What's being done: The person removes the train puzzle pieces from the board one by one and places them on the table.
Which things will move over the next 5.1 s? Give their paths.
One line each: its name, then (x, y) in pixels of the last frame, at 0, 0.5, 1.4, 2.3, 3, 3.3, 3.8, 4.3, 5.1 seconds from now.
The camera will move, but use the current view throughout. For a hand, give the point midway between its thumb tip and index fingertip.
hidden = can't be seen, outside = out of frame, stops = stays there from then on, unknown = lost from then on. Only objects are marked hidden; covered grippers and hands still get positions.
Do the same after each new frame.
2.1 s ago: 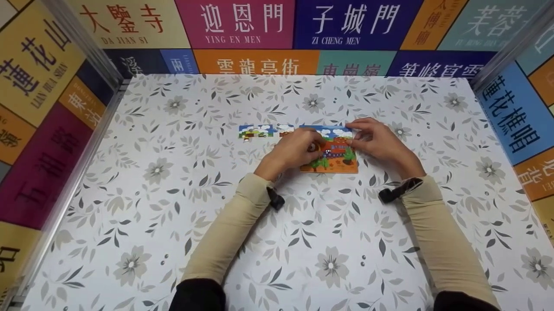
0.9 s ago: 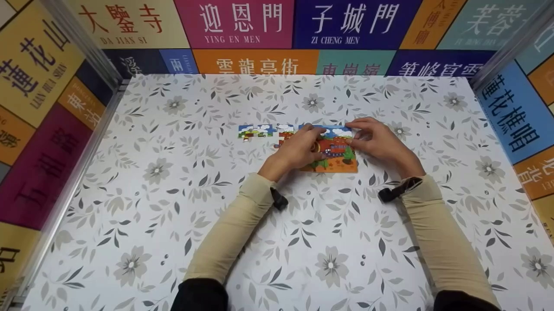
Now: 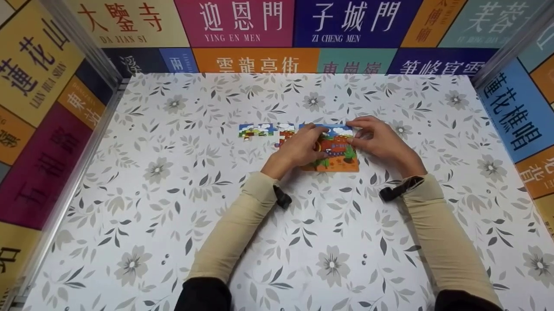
red train body puzzle piece: (329, 146) (328, 144) (328, 145) (322, 140) (288, 137) (277, 142) (269, 146) stops
left hand: (334, 139) (335, 142) (335, 137) (328, 132) (292, 132) (281, 136) (272, 140) (272, 140) (312, 147)

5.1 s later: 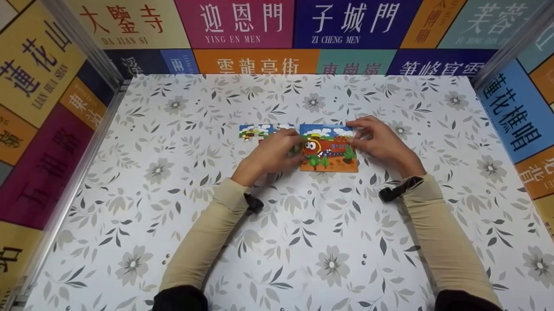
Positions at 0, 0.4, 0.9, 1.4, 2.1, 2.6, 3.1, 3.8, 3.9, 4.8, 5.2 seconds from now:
train face puzzle piece: (311, 147) (311, 147) (310, 146) (310, 146) (311, 145) (312, 146) (311, 138) (285, 131) (282, 132) (249, 142) (250, 148)
left hand: (312, 147) (319, 147) (319, 144) (319, 148) (318, 143) (319, 143) (316, 134) (290, 128) (286, 128) (255, 142) (253, 146)

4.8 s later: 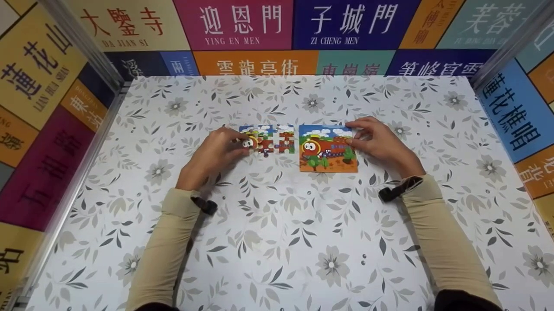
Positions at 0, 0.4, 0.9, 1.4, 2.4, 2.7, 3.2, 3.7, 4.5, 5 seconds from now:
left hand: (254, 142) (252, 147) (252, 148) (254, 148) (257, 141) (285, 145) (337, 159) (351, 158) stops

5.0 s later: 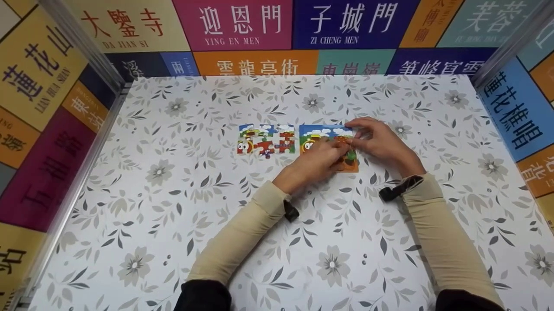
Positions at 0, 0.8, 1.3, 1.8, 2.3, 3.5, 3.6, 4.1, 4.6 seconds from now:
cactus and rock corner puzzle piece: (350, 158) (321, 142) (300, 153) (289, 161) (287, 161) hidden hidden hidden hidden
left hand: (352, 155) (324, 135) (302, 147) (292, 160) (293, 161) (335, 157) stops

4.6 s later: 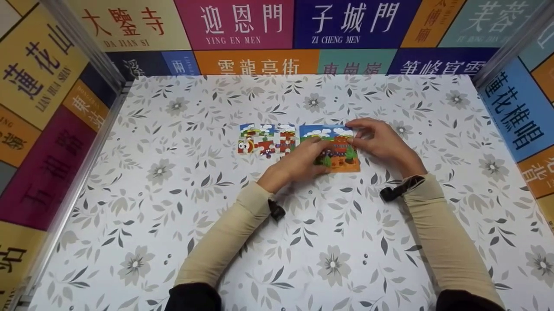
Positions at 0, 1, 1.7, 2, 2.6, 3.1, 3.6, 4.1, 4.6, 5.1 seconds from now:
orange sand edge puzzle piece: (332, 162) (333, 164) (311, 148) (303, 147) (284, 149) (272, 156) (270, 165) (266, 166) (266, 166) hidden
left hand: (339, 155) (339, 160) (318, 144) (310, 144) (290, 144) (279, 151) (275, 163) (272, 163) (277, 161) (307, 160)

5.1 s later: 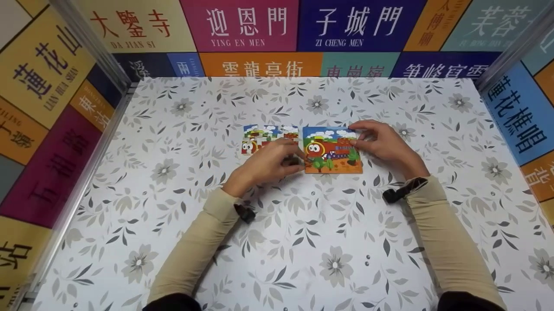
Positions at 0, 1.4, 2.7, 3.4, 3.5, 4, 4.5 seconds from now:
green cactus corner puzzle piece: (314, 165) (318, 162) (317, 162) (305, 161) (301, 160) (287, 156) (262, 161)
left hand: (310, 161) (328, 156) (322, 152) (312, 155) (310, 153) (292, 145) (268, 151)

